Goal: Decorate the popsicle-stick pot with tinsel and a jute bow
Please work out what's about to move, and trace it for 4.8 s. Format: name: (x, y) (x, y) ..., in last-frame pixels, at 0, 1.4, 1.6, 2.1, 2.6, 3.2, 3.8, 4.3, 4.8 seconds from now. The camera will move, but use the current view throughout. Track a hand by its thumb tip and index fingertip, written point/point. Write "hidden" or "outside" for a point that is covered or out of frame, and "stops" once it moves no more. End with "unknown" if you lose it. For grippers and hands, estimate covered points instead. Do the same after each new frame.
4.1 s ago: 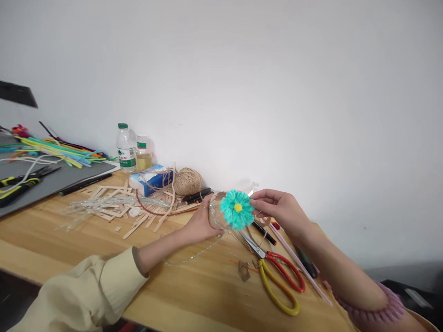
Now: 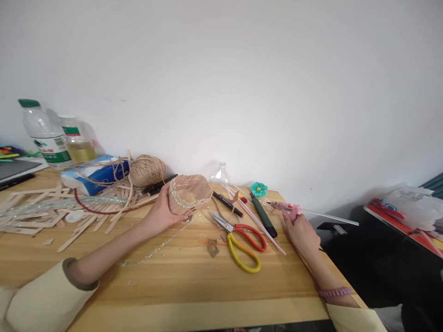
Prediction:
left hand: (189, 215)/(174, 181) (183, 208)/(187, 184) (181, 207)/(187, 182) (190, 210)/(173, 174) (186, 209)/(178, 174) (185, 210)/(194, 199) (188, 217)/(179, 172) (189, 216)/(181, 173) (189, 216)/(182, 177)
right hand: (285, 213)/(293, 220) (198, 204)/(195, 193) (199, 206)/(195, 194) (205, 200)/(212, 181) (201, 196)/(196, 192) (198, 199)/(190, 195) (204, 207)/(194, 207) (206, 205)/(202, 211) (202, 202)/(202, 213)

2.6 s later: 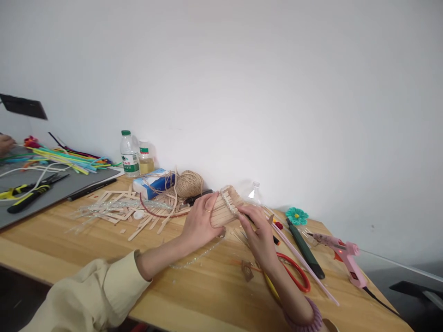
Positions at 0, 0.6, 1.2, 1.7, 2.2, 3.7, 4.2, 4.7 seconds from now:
popsicle-stick pot: (226, 207) (226, 203) (226, 212) (225, 212) (226, 213) (227, 219) (230, 220) (226, 204)
left hand: (221, 226)/(218, 192) (221, 226)/(230, 217) (225, 234)/(219, 190) (225, 233)/(221, 191) (225, 233)/(223, 195) (227, 238)/(227, 202) (225, 226)/(224, 203) (225, 220)/(209, 195)
right hand: (240, 215)/(235, 210) (237, 218)/(229, 213) (242, 227)/(232, 225) (242, 225)/(238, 230) (240, 222)/(238, 232) (236, 220)/(228, 223) (246, 224)/(242, 228) (221, 219)/(225, 199)

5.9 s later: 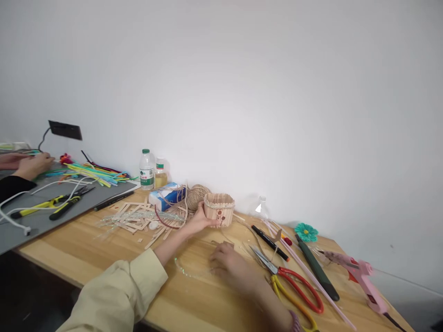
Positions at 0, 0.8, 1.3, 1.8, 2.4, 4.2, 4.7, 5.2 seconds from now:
popsicle-stick pot: (219, 210) (223, 221) (224, 213) (228, 219) (229, 219) (230, 233) stops
silver tinsel strand: (190, 274) (217, 246) (219, 243) (224, 234) (227, 234) (228, 227) (222, 231) (229, 236)
left hand: (221, 222)/(210, 201) (216, 237)/(214, 213) (218, 222)/(218, 214) (223, 223)/(227, 217) (222, 224)/(229, 223) (208, 236)/(220, 207) (211, 235)/(216, 230) (222, 231)/(217, 232)
right hand: (216, 270)/(209, 268) (234, 252)/(229, 256) (238, 246)/(232, 251) (238, 232)/(238, 237) (240, 228)/(240, 216) (234, 246)/(240, 216) (235, 239)/(232, 234) (242, 236)/(242, 239)

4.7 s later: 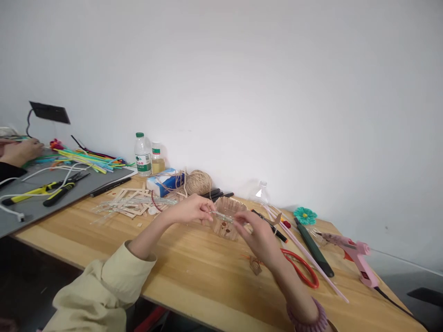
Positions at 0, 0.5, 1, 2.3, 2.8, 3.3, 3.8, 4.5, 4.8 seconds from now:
popsicle-stick pot: (227, 219) (227, 219) (227, 219) (227, 219) (241, 216) (246, 217) (245, 228) (236, 244) (233, 253)
silver tinsel strand: (224, 216) (231, 220) (231, 220) (240, 214) (245, 215) (249, 215) (249, 215) (240, 227) (239, 227)
left hand: (212, 219)/(217, 215) (223, 216)/(218, 216) (222, 217)/(222, 219) (229, 208)/(227, 211) (232, 209)/(231, 210) (235, 213)/(235, 215) (226, 212)/(226, 213) (213, 216)/(210, 220) (207, 215)/(205, 220)
right hand: (236, 223)/(234, 218) (243, 220)/(244, 223) (244, 221)/(240, 223) (260, 221)/(252, 207) (265, 221)/(264, 230) (270, 212)/(273, 222) (279, 212)/(281, 220) (275, 219)/(278, 224) (277, 218)/(278, 218)

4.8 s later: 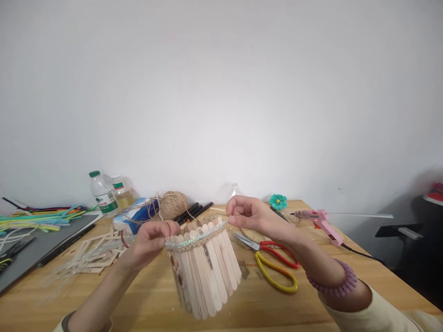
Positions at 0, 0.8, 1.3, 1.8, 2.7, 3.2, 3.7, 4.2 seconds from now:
popsicle-stick pot: (204, 267) (209, 255) (223, 226) (215, 220) (209, 230) (203, 220) (200, 218) (196, 219)
silver tinsel strand: (197, 240) (211, 225) (219, 204) (217, 208) (217, 232) (205, 216) (203, 215) (206, 229)
left hand: (166, 240)/(166, 245) (188, 213)/(207, 205) (192, 206)/(214, 201) (201, 209)/(205, 197) (209, 236)/(204, 197) (201, 217)/(193, 193) (199, 212)/(189, 195) (200, 235)/(193, 194)
right hand: (225, 219)/(230, 218) (235, 226)/(229, 224) (226, 198)/(217, 200) unknown

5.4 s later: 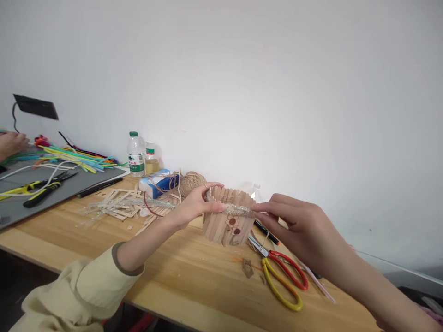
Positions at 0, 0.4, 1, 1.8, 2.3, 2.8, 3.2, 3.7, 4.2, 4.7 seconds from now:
popsicle-stick pot: (228, 216) (230, 212) (224, 217) (217, 225) stops
silver tinsel strand: (237, 210) (233, 211) (235, 218) (223, 219) (234, 212) (229, 215) (245, 238) (237, 237) (231, 245) (227, 264)
left hand: (228, 207)/(225, 188) (229, 201)/(222, 185) (224, 217)/(221, 194) (216, 216)/(221, 216) unknown
right hand: (259, 213)/(248, 217) (251, 234)/(239, 228) (253, 224)/(245, 227) (236, 225)/(229, 223) (250, 216)/(244, 223) (267, 228)/(269, 239) (256, 239)/(260, 254) (247, 243)/(241, 245) (253, 253)/(249, 265) (271, 276)/(278, 296)

